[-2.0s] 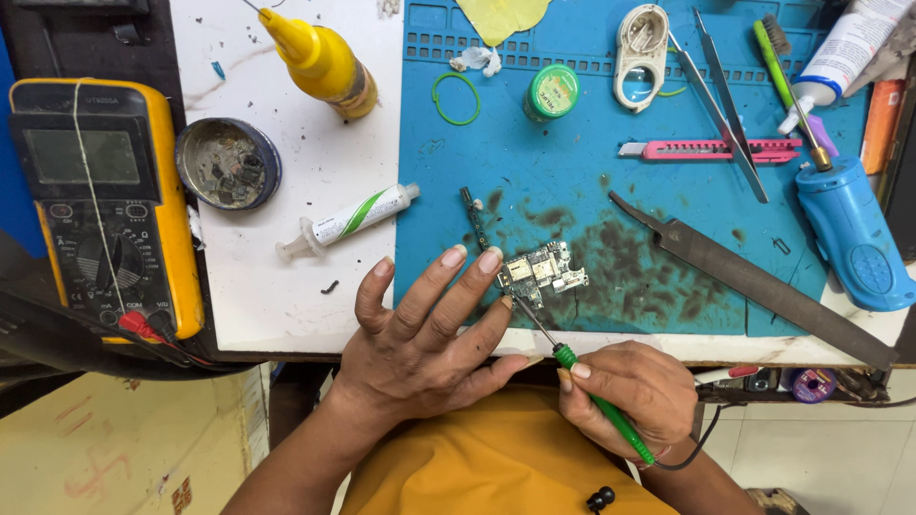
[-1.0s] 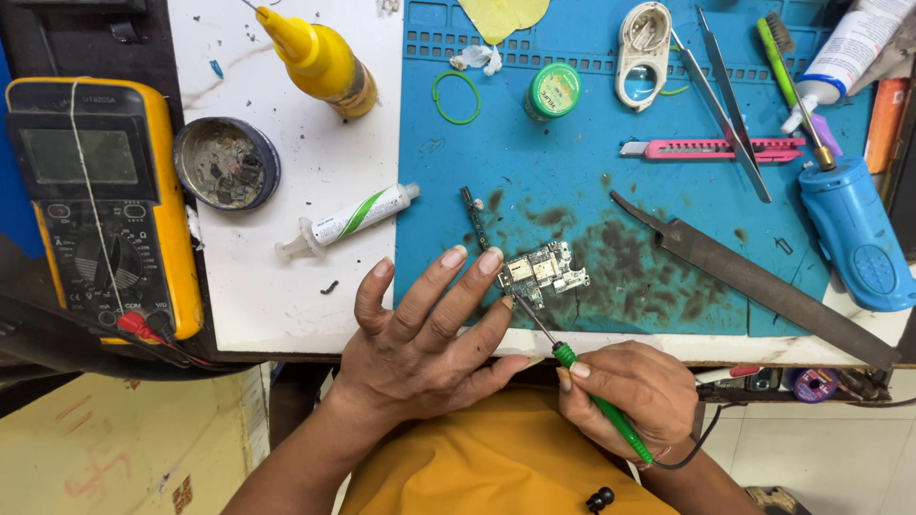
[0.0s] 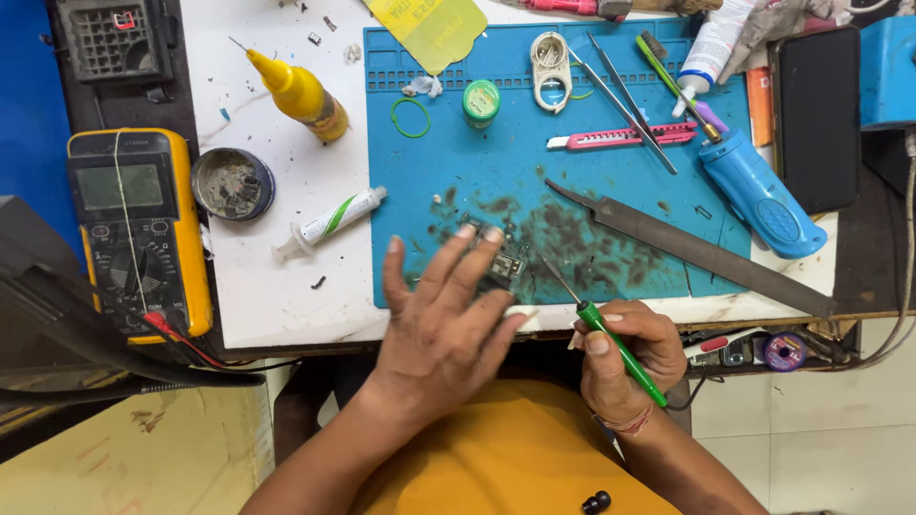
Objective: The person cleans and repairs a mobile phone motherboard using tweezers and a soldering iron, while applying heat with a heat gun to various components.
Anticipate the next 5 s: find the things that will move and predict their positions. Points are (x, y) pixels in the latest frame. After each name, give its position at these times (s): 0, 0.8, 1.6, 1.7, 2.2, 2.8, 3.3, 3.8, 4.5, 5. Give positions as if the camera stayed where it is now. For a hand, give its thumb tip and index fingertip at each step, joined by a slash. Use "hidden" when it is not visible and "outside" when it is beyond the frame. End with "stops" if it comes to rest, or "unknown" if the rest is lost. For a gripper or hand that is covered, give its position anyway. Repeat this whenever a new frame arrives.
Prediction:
green-handled soldering iron: (607, 335) (581, 317) (568, 321) (567, 320) stops
phone motherboard: (495, 266) (476, 271) (468, 256) stops
left hand: (519, 310)/(500, 297) (470, 299)/(465, 257) (466, 288)/(470, 261) (467, 288)/(470, 262) (471, 292)/(471, 264) stops
right hand: (597, 335)/(612, 320) (561, 302)/(577, 294) (546, 308)/(566, 303) (545, 309)/(565, 301) (545, 305)/(562, 299) (544, 304)/(561, 297) stops

